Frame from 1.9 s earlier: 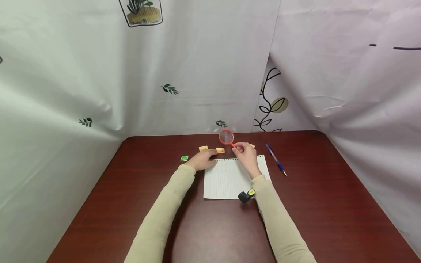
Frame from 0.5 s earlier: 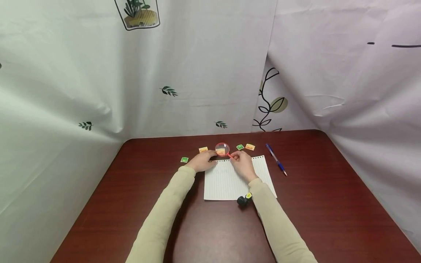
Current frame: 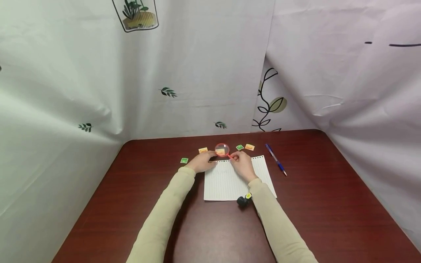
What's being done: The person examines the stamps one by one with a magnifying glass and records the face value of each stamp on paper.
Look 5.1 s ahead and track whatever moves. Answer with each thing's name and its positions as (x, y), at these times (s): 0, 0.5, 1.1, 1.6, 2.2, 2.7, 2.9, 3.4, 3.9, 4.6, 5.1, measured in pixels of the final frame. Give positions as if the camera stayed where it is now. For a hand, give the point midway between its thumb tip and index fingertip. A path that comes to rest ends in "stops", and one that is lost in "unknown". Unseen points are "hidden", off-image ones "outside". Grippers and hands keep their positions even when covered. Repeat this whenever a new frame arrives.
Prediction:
red magnifying glass: (224, 152) (222, 148) (229, 139) (241, 132) (269, 130) (290, 135) (293, 139) (293, 148) (292, 154) stops
right hand: (228, 159) (226, 155) (233, 148) (245, 141) (275, 140) (296, 145) (299, 149) (300, 157) (299, 162) stops

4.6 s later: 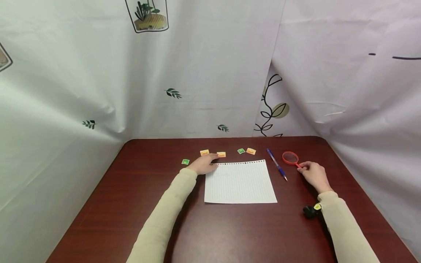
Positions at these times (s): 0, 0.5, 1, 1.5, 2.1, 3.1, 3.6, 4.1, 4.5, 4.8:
blue ballpoint pen: (276, 164) (276, 164) (276, 164) (276, 164) (276, 164) (275, 164) (275, 164) (275, 157) (276, 150) (276, 148)
right hand: (299, 170) (299, 170) (298, 169) (301, 163) (292, 168) (281, 177) (283, 177) (281, 169) (281, 164) (275, 163)

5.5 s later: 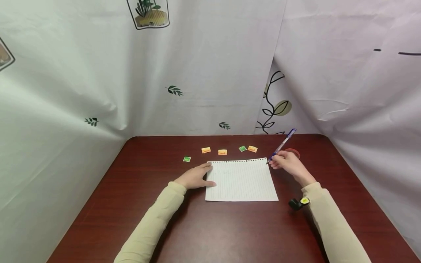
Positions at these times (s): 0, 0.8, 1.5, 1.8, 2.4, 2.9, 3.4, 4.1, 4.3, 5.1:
blue ballpoint pen: (282, 145) (275, 152) (259, 156) (255, 158) stops
right hand: (272, 160) (259, 160) (244, 164) (240, 166) stops

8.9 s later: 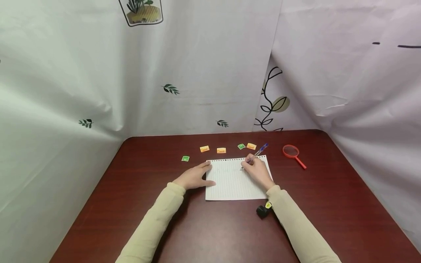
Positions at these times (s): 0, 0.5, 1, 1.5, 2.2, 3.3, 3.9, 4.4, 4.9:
blue ballpoint pen: (255, 156) (255, 155) (259, 155) (269, 148) (286, 140) (283, 152) (281, 157) (280, 159) (279, 160)
right hand: (242, 165) (242, 165) (244, 161) (253, 153) (275, 152) (283, 166) (282, 170) stops

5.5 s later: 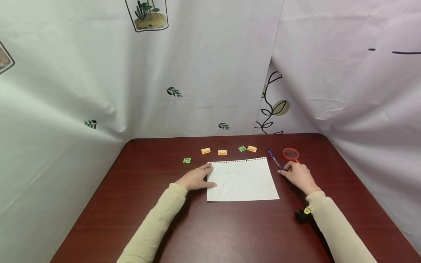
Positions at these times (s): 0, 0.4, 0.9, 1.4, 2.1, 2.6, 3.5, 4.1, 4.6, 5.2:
red magnifying glass: (292, 156) (292, 156) (292, 156) (292, 156) (292, 156) (294, 155) (295, 156) (291, 156) (280, 142) (253, 143)
right hand: (281, 173) (281, 173) (282, 172) (294, 162) (301, 164) (299, 167) (298, 168) (297, 168) (285, 154) (258, 155)

